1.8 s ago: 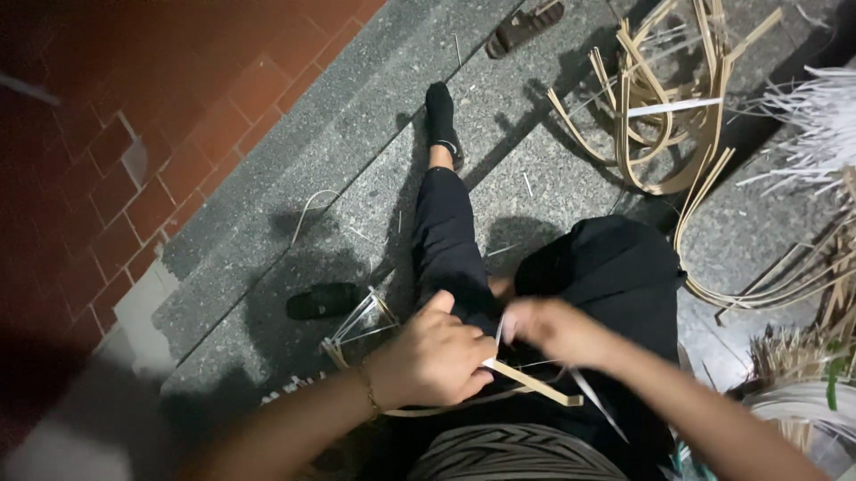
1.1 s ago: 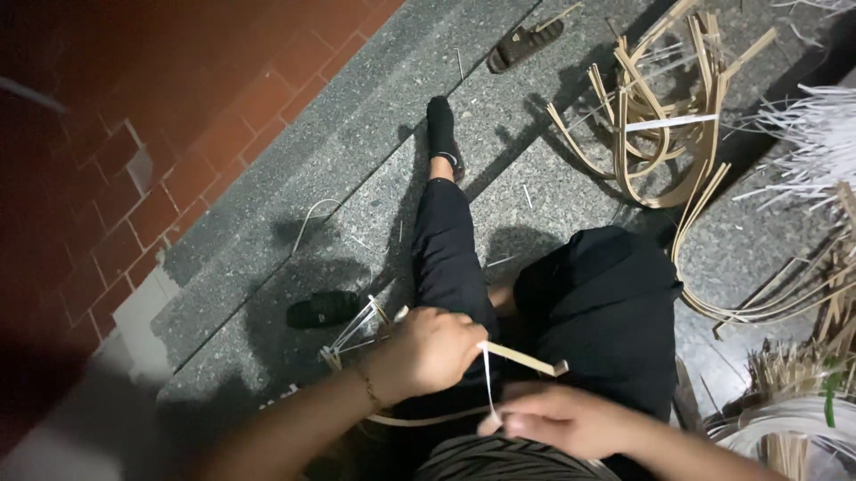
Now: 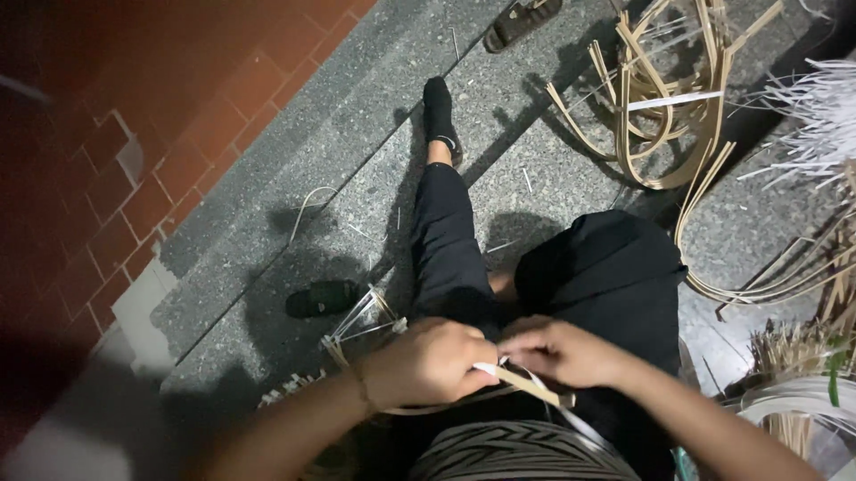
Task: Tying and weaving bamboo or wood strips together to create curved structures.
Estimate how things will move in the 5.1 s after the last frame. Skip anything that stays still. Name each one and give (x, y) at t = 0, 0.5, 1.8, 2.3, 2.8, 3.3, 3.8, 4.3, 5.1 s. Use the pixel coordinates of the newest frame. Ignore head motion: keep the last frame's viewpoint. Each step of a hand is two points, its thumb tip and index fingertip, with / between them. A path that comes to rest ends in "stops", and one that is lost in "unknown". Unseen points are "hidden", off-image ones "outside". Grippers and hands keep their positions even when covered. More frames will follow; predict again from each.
U-shaped bamboo frame with crossbar: (435, 404) (437, 403) (436, 405) (433, 403) (426, 402) (418, 393) (431, 404) (433, 406) (415, 380)
white binding strip: (551, 394) (504, 368) (496, 390) (587, 412) (586, 394) (612, 369) (528, 361) (530, 348) (589, 393)
left hand: (491, 386)/(484, 376) (490, 360)/(476, 359) (491, 362)/(479, 362) (496, 378)/(484, 377) (495, 379)/(487, 372) (498, 387)/(482, 381) (493, 362)/(481, 357) (496, 363)/(484, 359) (506, 406)/(495, 393)
right hand: (511, 366)/(499, 365) (531, 395)/(530, 406) (516, 417)/(498, 415) (515, 393)/(511, 396) (510, 371)/(501, 374) (522, 372)/(528, 383) (529, 367)/(522, 373) (524, 405)/(503, 403) (526, 380)/(520, 386)

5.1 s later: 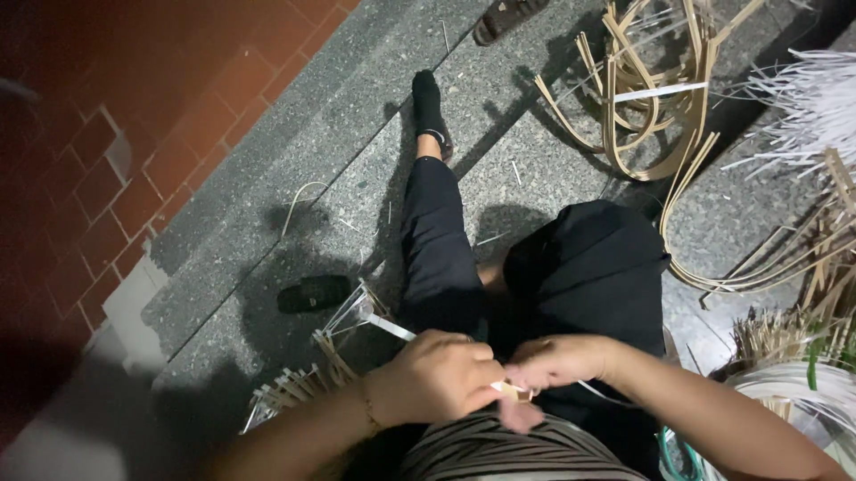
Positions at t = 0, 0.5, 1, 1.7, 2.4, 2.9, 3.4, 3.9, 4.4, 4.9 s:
U-shaped bamboo frame with crossbar: (408, 374) (428, 401) (419, 382) (419, 384) (412, 376) (424, 396) (423, 393) (431, 394) (430, 397) (390, 387)
white binding strip: (582, 385) (599, 326) (606, 332) (595, 309) (526, 387) (568, 308) (428, 222) (493, 249) (444, 264) (440, 259)
left hand: (499, 398)/(488, 385) (485, 357)/(480, 356) (500, 375)/(491, 365) (500, 366)/(493, 358) (506, 396)/(494, 382) (499, 344)/(498, 336) (466, 281)/(468, 279) (467, 310)/(471, 309) (477, 316)/(478, 304) (442, 321)/(452, 327)
right hand: (519, 373)/(513, 380) (511, 397)/(502, 402) (514, 370)/(506, 370) (517, 355)/(512, 363) (519, 367)/(513, 385) (522, 329)/(513, 321) (510, 384)/(515, 363) (493, 326)/(482, 307) (486, 330)/(478, 310) (458, 345)/(455, 328)

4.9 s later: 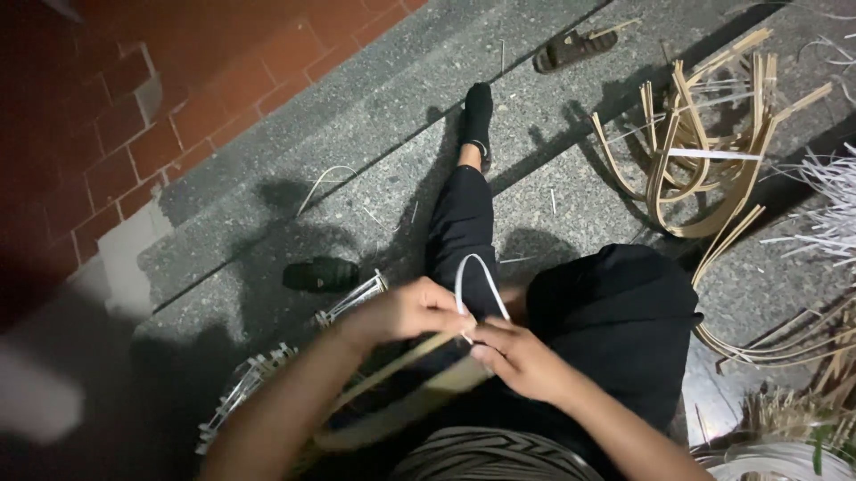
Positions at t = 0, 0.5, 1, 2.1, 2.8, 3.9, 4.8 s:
U-shaped bamboo frame with crossbar: (401, 381) (422, 365) (427, 369) (428, 363) (430, 366) (425, 366) (421, 363)
white binding strip: (471, 261) (542, 279) (545, 288) (525, 412) (567, 352) (529, 281) (517, 392)
left hand: (465, 322)/(470, 330) (529, 346)/(526, 338) (520, 350)/(524, 348) (517, 345)/(516, 338) (523, 345)/(530, 339) (531, 362)/(529, 356) (522, 351)/(514, 343)
right hand: (478, 349)/(474, 332) (529, 312)/(523, 312) (536, 302)/(528, 320) (543, 404)/(523, 382) (557, 361)/(553, 364) (517, 324)/(521, 340) (531, 361)/(523, 364)

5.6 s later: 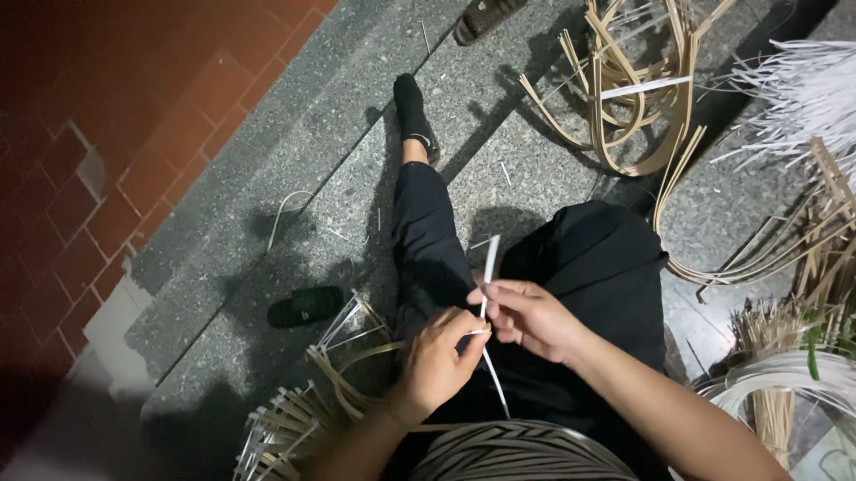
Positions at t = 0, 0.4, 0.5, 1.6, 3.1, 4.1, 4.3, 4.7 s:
U-shaped bamboo frame with crossbar: (399, 381) (397, 377) (396, 378) (400, 387) (393, 392) (397, 395) (395, 396) (418, 404)
white binding strip: (488, 274) (497, 313) (498, 318) (488, 323) (481, 335) (478, 345) (476, 340) (460, 345)
left hand: (485, 334)/(482, 326) (475, 321)/(469, 315) (475, 320)/(468, 315) (471, 331)/(472, 327) (469, 336)/(475, 329) (464, 346)/(473, 335) (456, 342)/(466, 333) (457, 354)/(463, 335)
right hand: (489, 295)/(474, 302) (509, 330)/(501, 320) (507, 332)/(501, 320) (502, 335)/(484, 325) (479, 343)/(478, 344) (479, 353)/(482, 348) (490, 348)/(493, 342) (470, 344)/(449, 333)

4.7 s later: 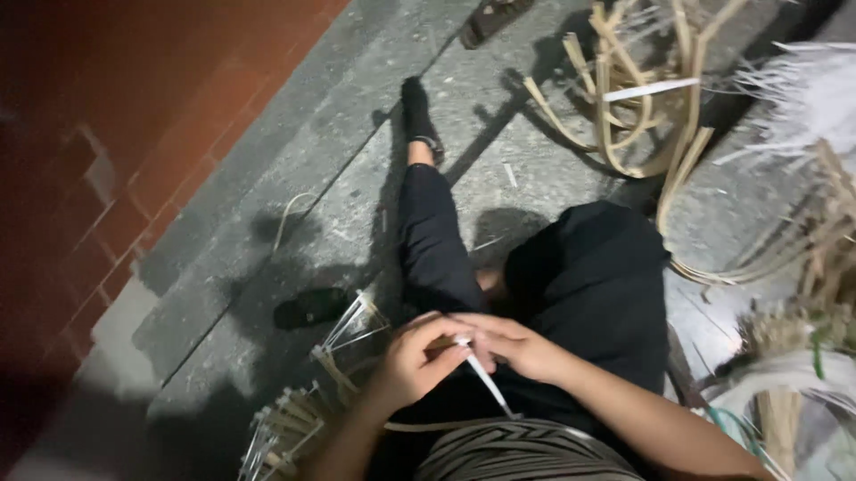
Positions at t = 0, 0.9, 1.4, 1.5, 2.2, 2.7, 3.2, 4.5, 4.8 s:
U-shaped bamboo frame with crossbar: (421, 401) (485, 279) (471, 243) (480, 245) (521, 278) (536, 290) (352, 344) hidden hidden
white binding strip: (463, 342) (482, 254) (550, 335) (563, 349) (446, 209) (430, 228) (289, 327) hidden hidden
green-handled scissors: (702, 408) (717, 411) (750, 440) (696, 431) (716, 404) hidden hidden (776, 434) (776, 434)
curved bamboo strip: hidden hidden hidden hidden hidden hidden hidden (536, 345) (454, 237)
left hand: (460, 351)/(466, 333) (452, 291)/(461, 274) (539, 341)/(537, 333) (546, 352)/(547, 347) (454, 217)/(460, 198) (441, 244)/(449, 225) (313, 359)/(300, 347) (509, 221)/(505, 204) (457, 247)/(462, 220)
right hand: (474, 342)/(453, 330) (708, 444)/(714, 396) (721, 443)/(745, 398) (674, 447)/(672, 391) (728, 426)/(760, 393) (618, 292)/(597, 305) (732, 259)/(736, 241) (553, 412)/(552, 403) (854, 298)/(852, 287)

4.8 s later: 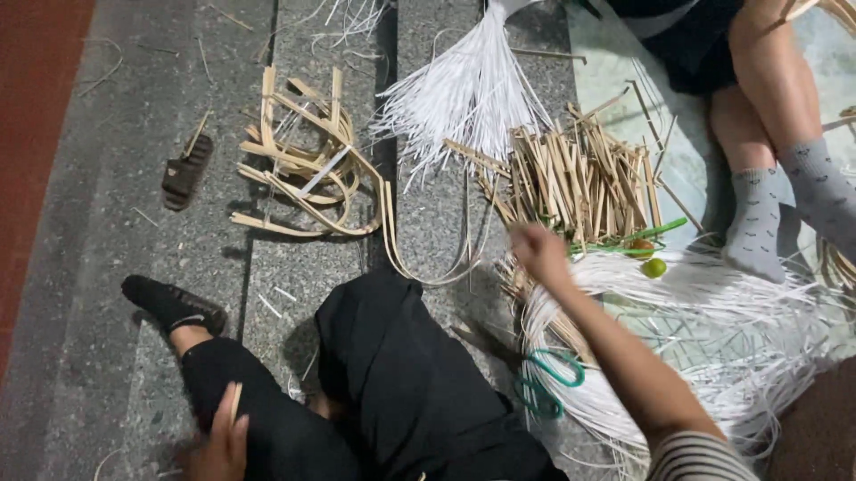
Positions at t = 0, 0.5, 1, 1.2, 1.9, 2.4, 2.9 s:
curved bamboo strip: (233, 408) (177, 445) outside outside outside outside outside
short bamboo stick: hidden hidden (485, 208) (324, 403) (318, 468) (307, 395) (318, 385)
left hand: (242, 415)/(232, 385) (180, 434)/(176, 422) outside/(219, 473) (261, 480)/(232, 449) outside (340, 480)/(308, 460) (331, 449)/(310, 455)
right hand: (508, 243)/(504, 235) (545, 182)/(556, 176) (495, 232)/(489, 224) (354, 406)/(339, 401) (334, 467)/(331, 479) (301, 348)/(293, 366) (324, 350)/(317, 366)

